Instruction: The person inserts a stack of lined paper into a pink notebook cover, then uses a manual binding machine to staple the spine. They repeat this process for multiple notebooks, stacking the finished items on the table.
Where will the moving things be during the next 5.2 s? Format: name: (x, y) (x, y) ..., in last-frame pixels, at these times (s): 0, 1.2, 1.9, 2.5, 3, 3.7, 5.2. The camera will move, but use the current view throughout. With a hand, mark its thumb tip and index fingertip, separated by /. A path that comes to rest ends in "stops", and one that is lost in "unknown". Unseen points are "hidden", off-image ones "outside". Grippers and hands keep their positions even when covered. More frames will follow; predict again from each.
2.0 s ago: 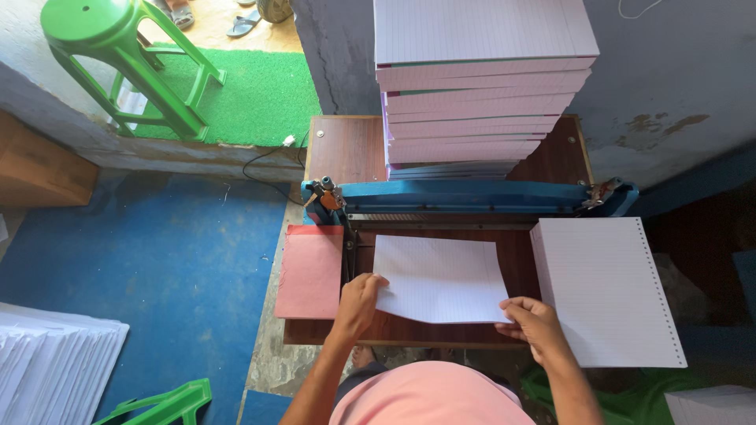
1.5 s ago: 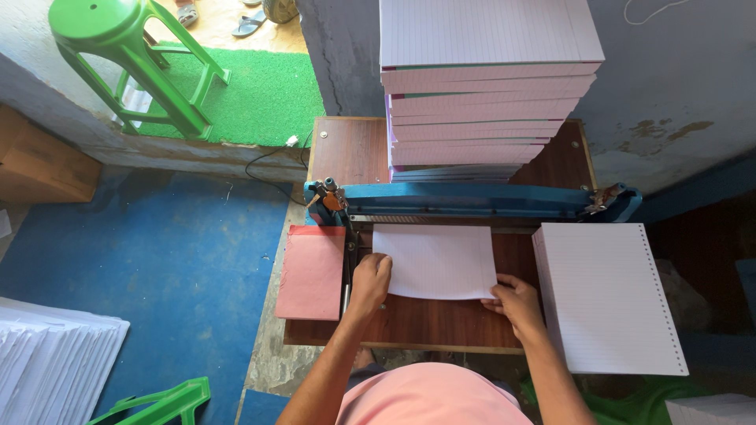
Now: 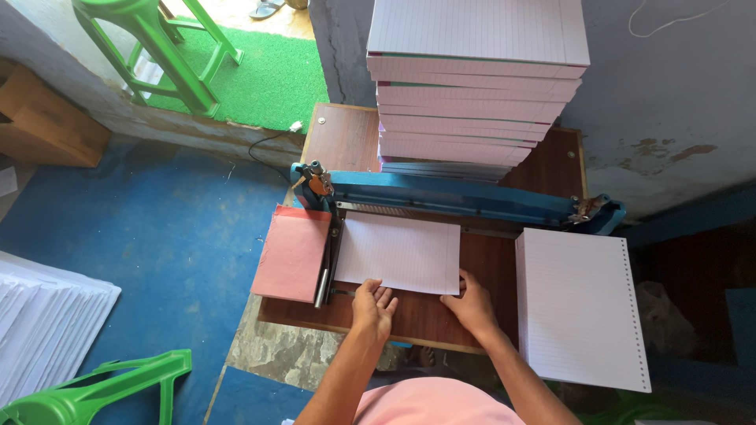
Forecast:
bunch of white lined sheets: (398, 253) (407, 252) (406, 253) (404, 253) (408, 256) (455, 236) (576, 309)
left hand: (377, 281)/(379, 281) (381, 282)/(386, 282) (381, 281)/(384, 281) (379, 286)/(387, 286) (402, 288)/(410, 270) (411, 242)/(424, 229) (538, 287)/(525, 289)
right hand: (442, 297)/(457, 268) (443, 294)/(460, 266) (442, 292)/(459, 266) (454, 274)/(454, 275) (464, 283)/(462, 284) (467, 264)/(466, 248) (623, 325)/(630, 316)

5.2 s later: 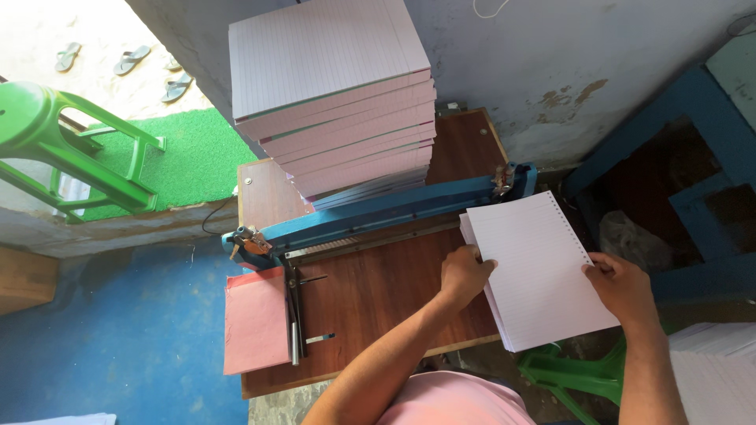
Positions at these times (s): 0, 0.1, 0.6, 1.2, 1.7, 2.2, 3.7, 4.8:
left hand: (495, 264)/(485, 269) (496, 263)/(485, 267) (517, 268)/(506, 268) (473, 262)/(453, 254) (315, 200)/(326, 194) (242, 132)/(242, 101) (252, 119)/(246, 94) (263, 125)/(279, 109)
right hand: (584, 268)/(589, 258) (584, 268)/(588, 256) (581, 250)/(581, 257) (574, 229)/(595, 222) (456, 139)/(469, 122) (373, 96)/(391, 71) (390, 71)/(397, 66) (447, 11)/(462, 42)

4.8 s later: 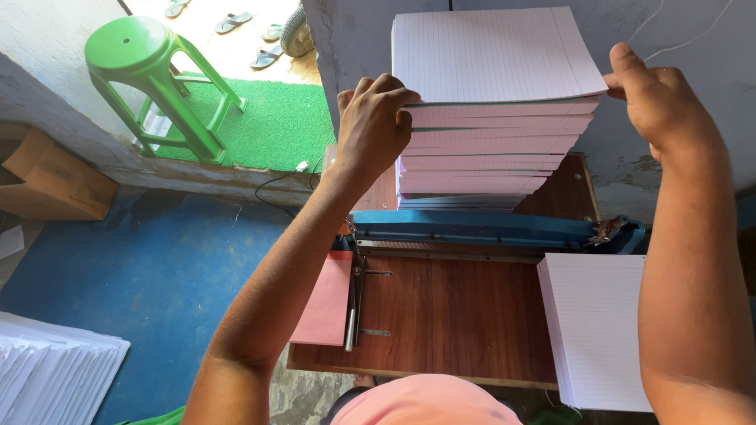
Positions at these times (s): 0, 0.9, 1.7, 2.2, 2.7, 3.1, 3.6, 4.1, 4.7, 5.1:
left hand: (396, 113)/(415, 103) (406, 113)/(417, 102) (421, 102)/(418, 94) (414, 98)/(417, 90) (409, 99)/(418, 69) (407, 94)/(414, 61) (375, 32)/(381, 51) (390, 38)/(388, 63) (399, 52)/(398, 61) (401, 58)/(409, 67)
right hand: (627, 52)/(616, 85) (599, 65)/(615, 71) (621, 46)/(616, 58) (590, 95)/(598, 81) (587, 104)/(602, 68) (525, 128)/(512, 117) (527, 127)/(512, 105) (524, 129)/(511, 104) (523, 121)/(512, 105) (460, 81)/(463, 71)

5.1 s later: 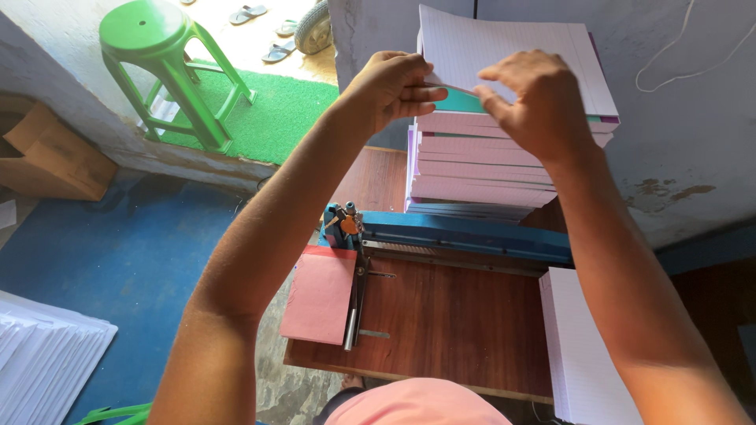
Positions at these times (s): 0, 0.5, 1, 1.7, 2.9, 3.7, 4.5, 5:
lined sheets with green and purple cover: (514, 61) (516, 60) (526, 53) (529, 51) (539, 249) (465, 292) stops
left hand: (426, 64)/(432, 73) (436, 57)/(441, 73) (429, 85)/(417, 64) (478, 65)/(505, 46) (430, 244)/(443, 230) (403, 283)/(402, 265) (400, 273)/(406, 270) (396, 286)/(407, 279)
right hand: (483, 91)/(487, 82) (477, 96)/(483, 86) (514, 70)/(520, 73) (556, 90)/(559, 84) (627, 266)/(635, 264) (528, 301)/(532, 274) (542, 298)/(541, 289) (548, 306)/(543, 296)

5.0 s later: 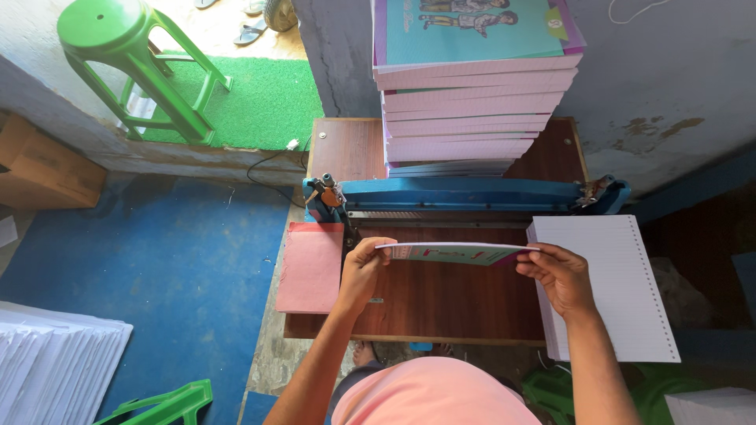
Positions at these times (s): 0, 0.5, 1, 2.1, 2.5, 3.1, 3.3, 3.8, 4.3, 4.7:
lined sheets with green and purple cover: (455, 251) (446, 261) (437, 263) (425, 256) (422, 257) (419, 254) stops
left hand: (385, 253)/(395, 245) (369, 266)/(385, 262) (384, 273)/(389, 271) (390, 268)/(381, 254) (426, 302)/(428, 307) (395, 284)/(404, 287) (391, 282)/(398, 285) (390, 283)/(395, 283) (392, 282)/(392, 281) (392, 288)/(393, 287)
right hand: (537, 255)/(531, 247) (529, 282)/(519, 280) (502, 292)/(497, 291) (490, 284)/(485, 276) (488, 284)/(482, 278) (484, 281)/(478, 275) (479, 281)/(474, 274) (476, 281)/(473, 268) (461, 292)/(471, 260) (463, 291)/(474, 262)

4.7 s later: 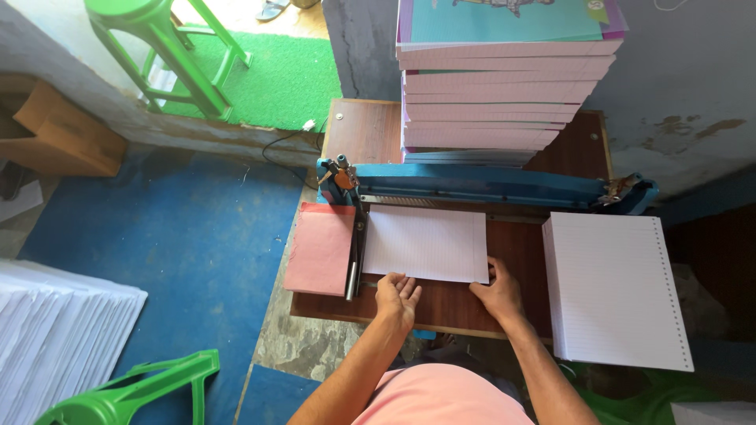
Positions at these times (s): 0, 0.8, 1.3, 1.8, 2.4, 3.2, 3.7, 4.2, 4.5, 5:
lined sheets with green and purple cover: (425, 243) (430, 242) (430, 242) (430, 242) (430, 246) (448, 234) (462, 213) (564, 269) (609, 286) (613, 293)
left hand: (400, 275)/(401, 274) (399, 276)/(404, 272) (402, 275)/(406, 274) (401, 276)/(404, 274) (419, 294)/(414, 277) (416, 255)/(437, 236) (420, 209)/(428, 206) (511, 253)/(513, 251) (555, 268)/(550, 265) (562, 273)/(554, 262)
right hand: (471, 283)/(485, 254) (471, 280)/(489, 253) (471, 279)/(489, 251) (471, 280)/(494, 248) (486, 272)/(483, 275) (511, 245)/(496, 246) (509, 240)/(503, 227) (613, 284)/(611, 274) (661, 303)/(660, 291) (654, 313)/(667, 298)

